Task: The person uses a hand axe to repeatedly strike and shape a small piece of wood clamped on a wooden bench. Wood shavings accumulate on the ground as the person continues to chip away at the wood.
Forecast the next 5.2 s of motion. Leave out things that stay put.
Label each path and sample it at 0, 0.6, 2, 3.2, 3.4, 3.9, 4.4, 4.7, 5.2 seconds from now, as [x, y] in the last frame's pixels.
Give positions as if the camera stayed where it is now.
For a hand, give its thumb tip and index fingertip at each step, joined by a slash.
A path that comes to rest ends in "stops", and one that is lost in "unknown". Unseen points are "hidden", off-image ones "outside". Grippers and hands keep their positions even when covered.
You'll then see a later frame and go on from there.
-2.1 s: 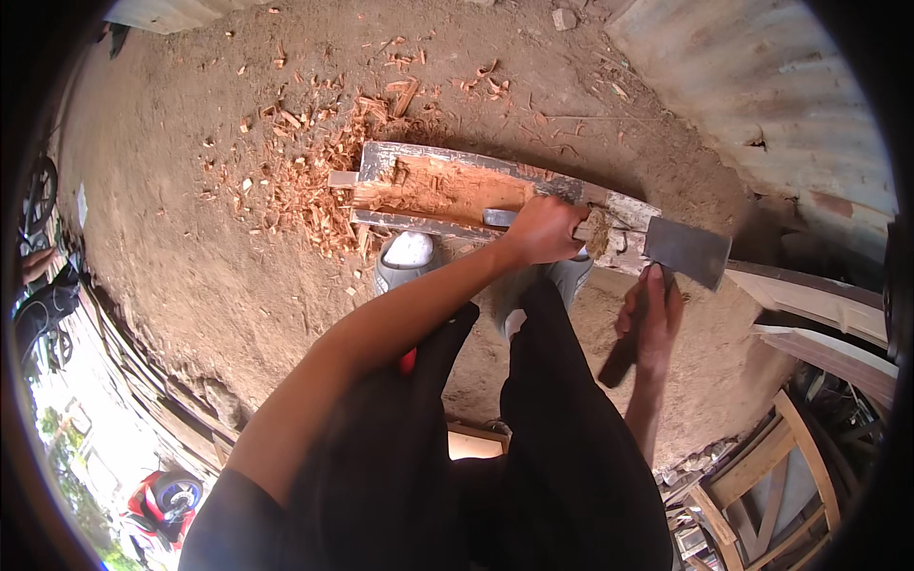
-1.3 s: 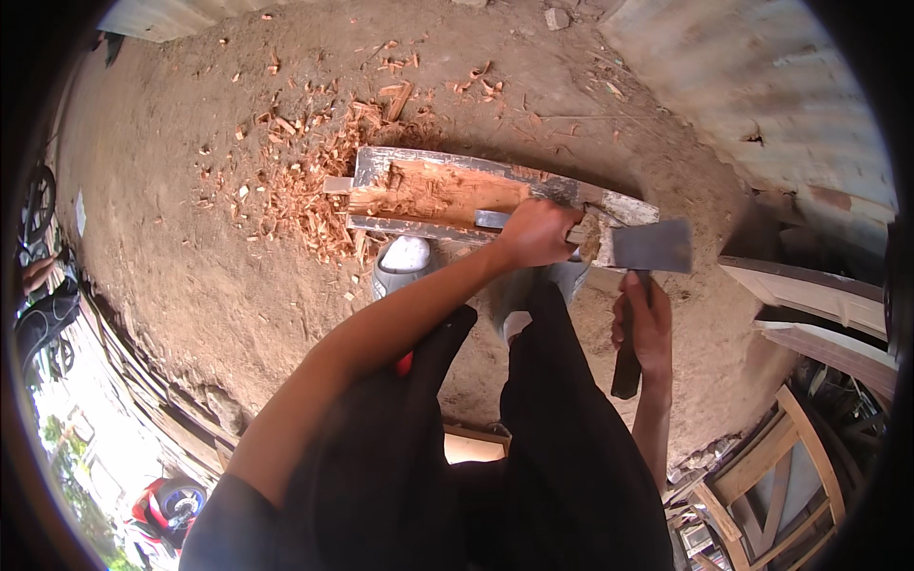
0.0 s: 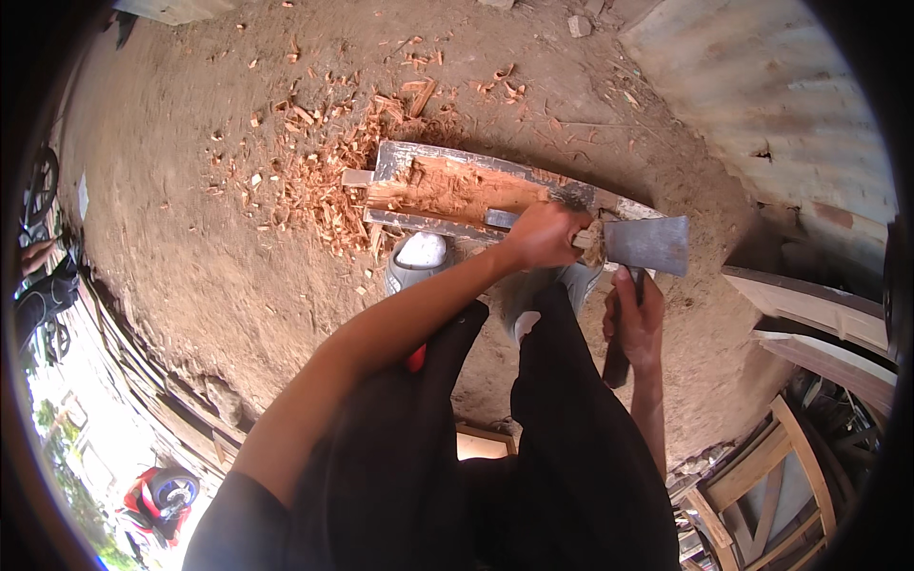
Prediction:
hand axe with dark handle: [638, 268] [657, 284] [636, 275] [623, 275] [647, 285] [636, 276] [631, 283] [618, 273] [651, 276]
chisel with frayed wooden handle: [547, 231] [542, 222] [537, 231] [532, 225] [536, 225] [535, 227] [530, 224] [523, 220] [526, 217]
left hand: [580, 249]/[580, 234] [572, 234]/[574, 218] [571, 244]/[571, 231] [570, 237]/[565, 228] [573, 238]/[567, 227] [572, 242]/[569, 228] [564, 237]/[562, 226] [557, 231]/[556, 220] [558, 229]/[557, 218]
right hand: [626, 268]/[616, 286] [637, 279]/[623, 294] [624, 269]/[615, 294] [608, 273]/[600, 291] [618, 273]/[608, 291] [622, 269]/[615, 289] [618, 278]/[608, 296] [602, 269]/[598, 290] [619, 266]/[611, 288]

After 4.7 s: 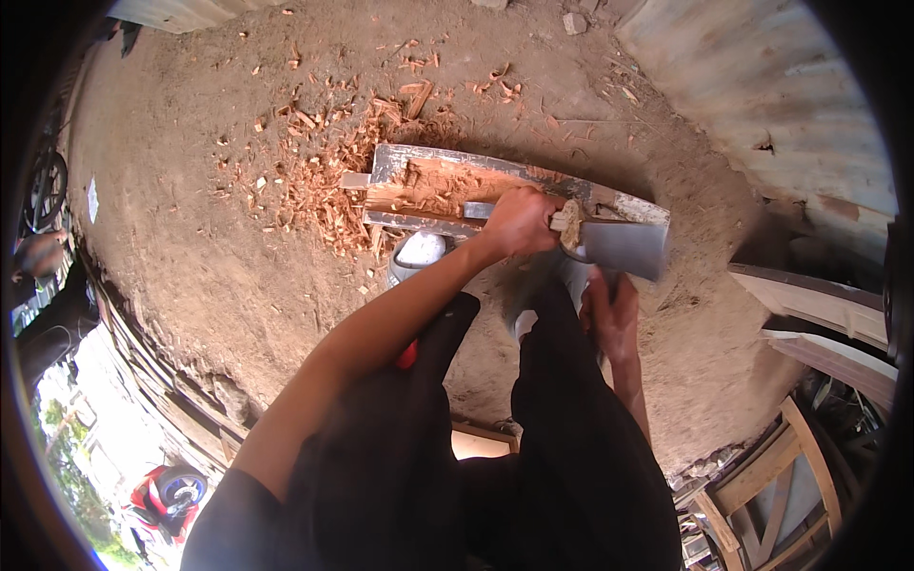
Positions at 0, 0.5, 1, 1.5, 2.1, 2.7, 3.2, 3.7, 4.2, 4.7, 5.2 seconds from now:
hand axe with dark handle: [618, 270] [651, 272] [625, 261] [615, 254] [614, 257] [591, 249] stops
chisel with frayed wooden handle: [523, 218] [526, 216] [522, 219] [516, 219] [503, 214] [352, 205] [360, 197] [319, 222] [359, 196] [408, 206] [309, 231]
left hand: [557, 229]/[556, 218] [558, 227]/[557, 216] [551, 231]/[552, 218] [544, 237]/[545, 225] [534, 222]/[539, 204] [346, 185]/[357, 188] [347, 175]/[371, 172] [326, 202]/[328, 193] [351, 183]/[353, 179] [407, 188]/[413, 185] [325, 214]/[322, 205]
right hand: [601, 266]/[599, 288] [617, 263]/[611, 286] [607, 263]/[608, 286] [595, 257]/[598, 276] [586, 259]/[588, 274] [586, 257]/[574, 272] [586, 255]/[571, 272] stops

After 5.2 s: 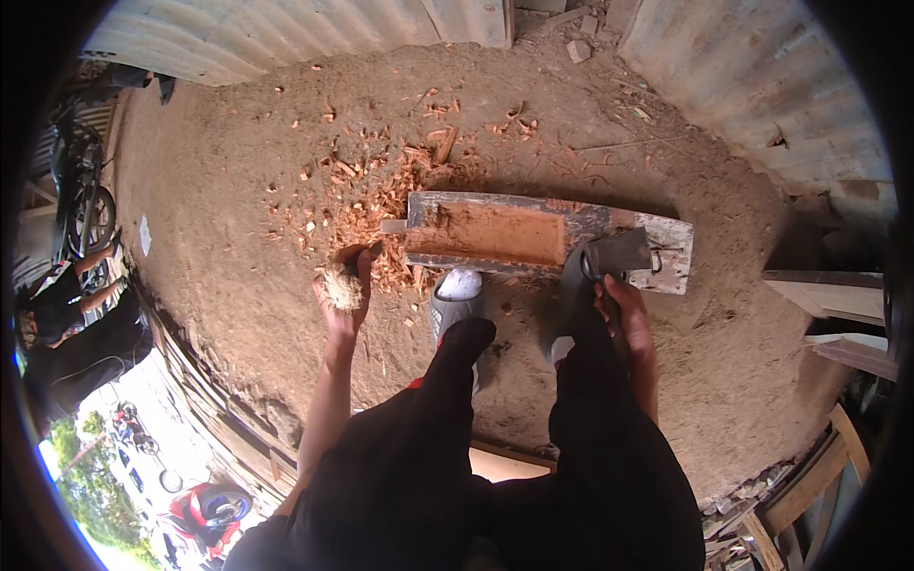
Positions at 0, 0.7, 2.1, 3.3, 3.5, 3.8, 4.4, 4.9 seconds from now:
chisel with frayed wooden handle: [353, 271] [349, 253] [450, 258] [398, 263] [437, 251] [442, 241] [455, 246] [385, 255]
left hand: [366, 255]/[363, 247] [359, 235]/[359, 230] [489, 306]/[485, 261] [408, 251]/[404, 242] [434, 237]/[438, 229] [448, 231]/[445, 220] [450, 227]/[452, 220] [392, 238]/[389, 226]

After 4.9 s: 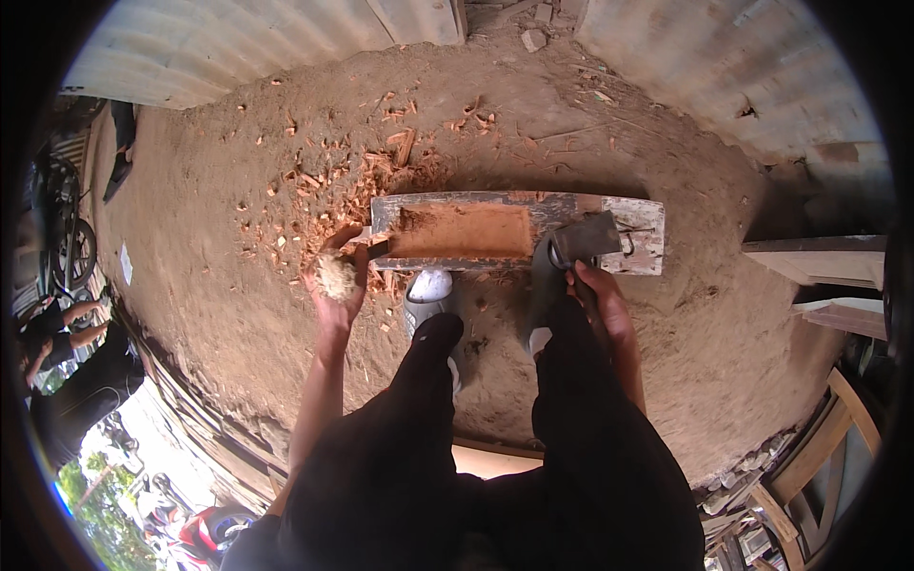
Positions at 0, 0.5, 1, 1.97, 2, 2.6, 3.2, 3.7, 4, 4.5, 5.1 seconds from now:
hand axe with dark handle: [583, 256] [588, 254] [619, 246] [675, 288] [674, 287] [652, 268] [660, 270] [652, 272] [649, 269] [665, 284] [667, 291]
chisel with frayed wooden handle: [354, 263] [512, 240] [565, 245] [568, 227] [567, 227] [562, 225] [574, 230] [571, 229] [568, 230] stops
left hand: [360, 245]/[356, 234] [527, 240]/[537, 213] [586, 276]/[596, 250] [602, 243]/[598, 226] [601, 243]/[596, 226] [600, 249]/[587, 227] [607, 242]/[598, 227] [597, 241]/[595, 224] [592, 245]/[591, 227] [598, 257]/[596, 239] [592, 251]/[590, 235]
right hand: [583, 260]/[574, 281] [585, 260]/[575, 279] [595, 277]/[589, 279] [646, 297]/[644, 290] [644, 298]/[642, 290] [626, 278]/[628, 278] [632, 276]/[630, 283] [632, 276]/[631, 285] [626, 275]/[626, 285] [638, 284]/[631, 294] [641, 292]/[634, 305]

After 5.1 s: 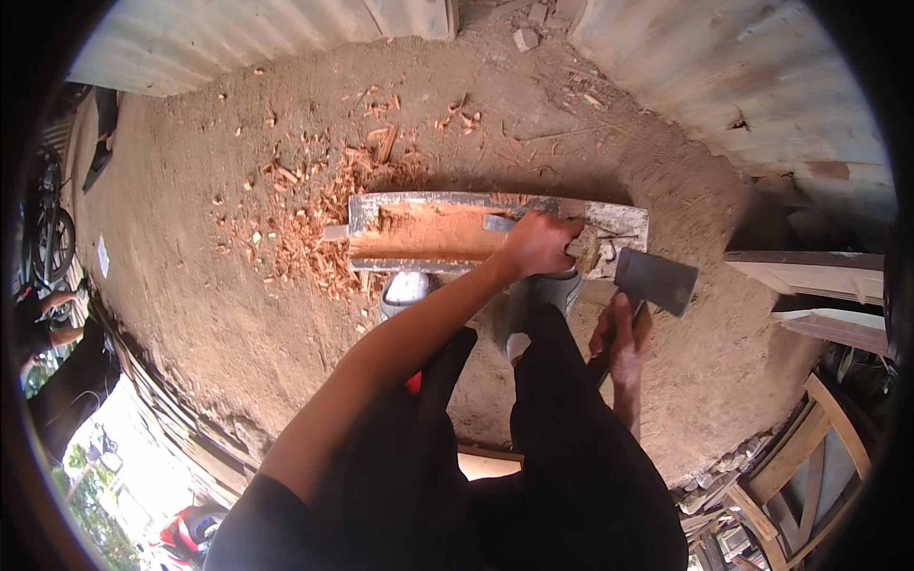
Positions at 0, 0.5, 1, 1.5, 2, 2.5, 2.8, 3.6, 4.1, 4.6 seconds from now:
hand axe with dark handle: [646, 297] [628, 286] [611, 286] [599, 277] [615, 289] [611, 243] [591, 248] [617, 257] [637, 265] [734, 361]
chisel with frayed wooden handle: [541, 237] [530, 235] [523, 236] [510, 230] [408, 253] [338, 196] [295, 346] [352, 318] [431, 292] [451, 255]
left hand: [569, 254]/[568, 238] [558, 248]/[560, 232] [557, 249]/[555, 234] [539, 242]/[539, 228] [426, 254]/[421, 240] [369, 221]/[362, 162] [277, 411]/[223, 257] [362, 379]/[309, 197] [449, 362]/[413, 218] [446, 310]/[460, 167]
right hand: [619, 298]/[612, 310] [610, 292]/[607, 308] [594, 295]/[593, 306] [576, 288]/[583, 300] [598, 311]/[604, 295] [595, 273]/[598, 270] [579, 267]/[593, 255] [558, 269]/[560, 242] [638, 293]/[640, 274] [701, 391]/[695, 368]

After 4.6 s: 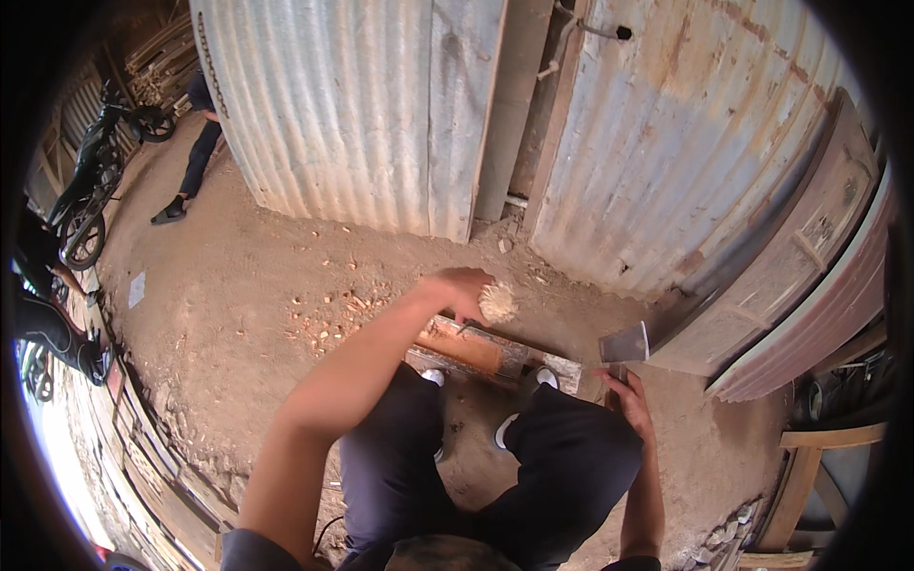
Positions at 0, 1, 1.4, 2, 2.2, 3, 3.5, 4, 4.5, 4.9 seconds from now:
hand axe with dark handle: [621, 358] [550, 390] [566, 373] [569, 383] [563, 383] [576, 390] [559, 382] [544, 380] [550, 382] [553, 380]
chisel with frayed wooden handle: [483, 313] [509, 392] [516, 365] [517, 368] [515, 371] [519, 372] [505, 364] [503, 361] [510, 365] [512, 361]
left hand: [481, 327]/[486, 285] [506, 408]/[521, 400] [532, 378]/[541, 362] [537, 380]/[536, 371] [533, 383]/[532, 372] [534, 383]/[541, 370] [521, 376]/[524, 365] [521, 374]/[523, 363] [526, 378]/[526, 367] [530, 371]/[530, 359]
right hand: [608, 378]/[604, 374] [544, 412]/[547, 398] [556, 383]/[559, 387] [552, 389]/[559, 380] [546, 386]/[550, 379] [554, 388]/[557, 383] [544, 381]/[546, 380] [532, 380]/[534, 375] stops

